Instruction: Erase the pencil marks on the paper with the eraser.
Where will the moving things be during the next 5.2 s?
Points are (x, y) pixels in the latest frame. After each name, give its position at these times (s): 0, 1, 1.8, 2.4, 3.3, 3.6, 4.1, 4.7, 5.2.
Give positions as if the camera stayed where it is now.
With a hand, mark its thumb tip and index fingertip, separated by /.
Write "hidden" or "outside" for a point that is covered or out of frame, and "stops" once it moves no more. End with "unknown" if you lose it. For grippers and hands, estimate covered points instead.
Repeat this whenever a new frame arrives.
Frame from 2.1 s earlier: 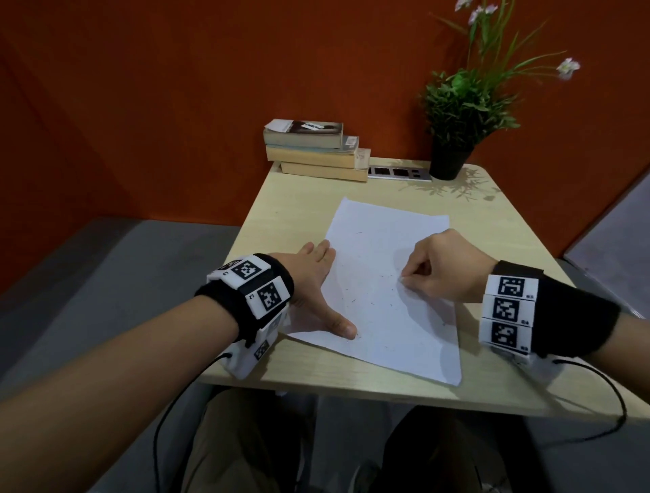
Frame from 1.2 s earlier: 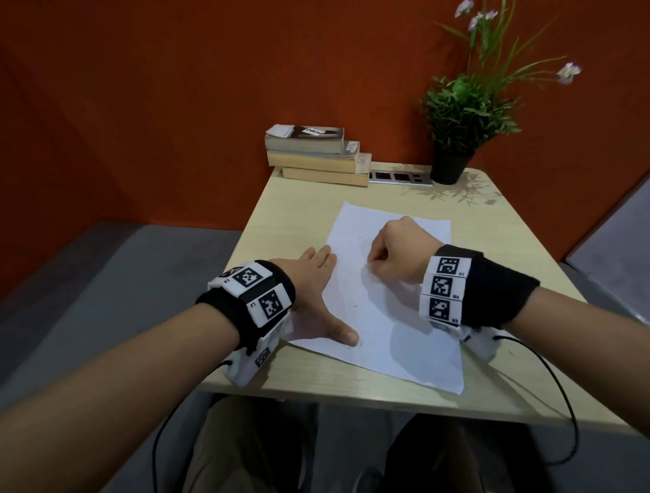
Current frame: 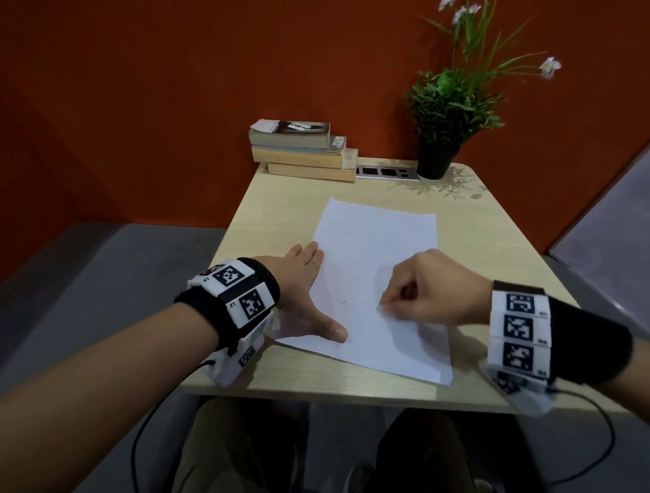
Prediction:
small white eraser: (381, 307) (361, 294) hidden hidden hidden hidden hidden (390, 237) (415, 238)
left hand: (341, 338)/(319, 249) (346, 337)/(320, 249) (347, 335)/(321, 247) (348, 335)/(320, 248) (349, 334)/(320, 246) (349, 334)/(320, 250) (349, 334)/(320, 248) (352, 333)/(320, 248) (356, 335)/(320, 250)
right hand: (390, 308)/(386, 310) (365, 293)/(366, 293) (346, 252)/(345, 258) (347, 274)/(346, 278) (395, 280)/(393, 286) (421, 262)/(416, 267) (412, 259)/(408, 263) (396, 231)/(397, 236) (453, 240)/(460, 245)

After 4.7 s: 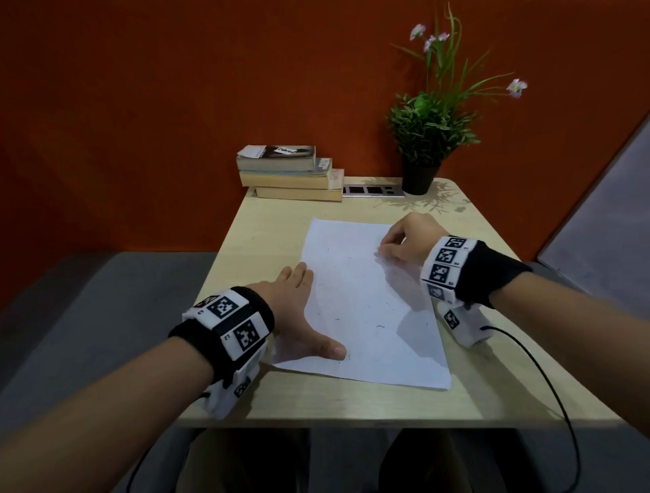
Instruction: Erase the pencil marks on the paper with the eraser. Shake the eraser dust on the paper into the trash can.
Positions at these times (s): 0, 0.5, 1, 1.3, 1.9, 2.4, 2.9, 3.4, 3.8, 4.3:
white sheet of paper: (361, 296) (361, 296) (376, 308) (392, 323) outside outside outside outside outside outside
small white eraser: (378, 254) (403, 254) (428, 254) (443, 253) stops
left hand: (343, 355)/(309, 270) (346, 357)/(310, 272) (327, 290)/(292, 292) (323, 305)/(310, 306) (446, 421)/(445, 412) outside outside outside outside outside
right hand: (384, 248)/(385, 253) (439, 254)/(446, 259) (412, 286)/(438, 285) (436, 303)/(443, 294) (638, 467)/(628, 455) outside outside outside outside outside

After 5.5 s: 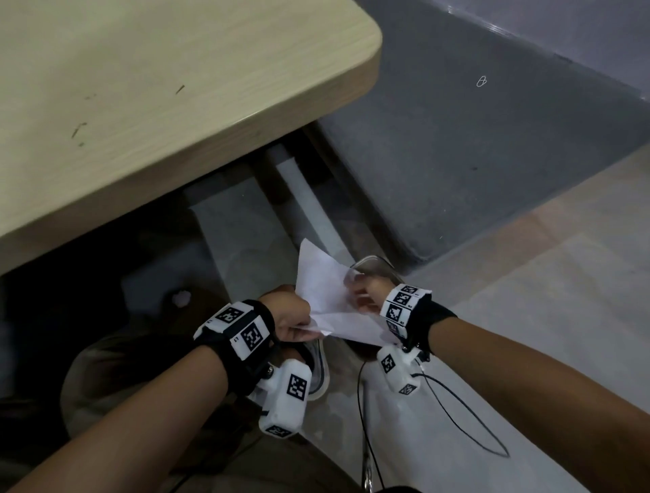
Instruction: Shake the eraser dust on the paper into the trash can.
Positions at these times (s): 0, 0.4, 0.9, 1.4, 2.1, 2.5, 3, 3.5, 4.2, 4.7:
white sheet of paper: (333, 301) (333, 300) (319, 309) (340, 287) (327, 288) (326, 295) (337, 316) (72, 79) outside outside
left hand: (307, 325)/(317, 317) (297, 318)/(309, 307) (305, 326)/(313, 312) (300, 323)/(310, 306) (290, 312)/(299, 285) (287, 316)/(294, 297) (285, 287)/(309, 277) outside outside outside
right hand: (343, 284)/(348, 282) (356, 280)/(358, 274) (330, 285)/(319, 283) (337, 308)/(325, 306) (339, 299)/(330, 286) (346, 279)/(339, 267) (353, 276)/(361, 249) (137, 7)/outside outside outside

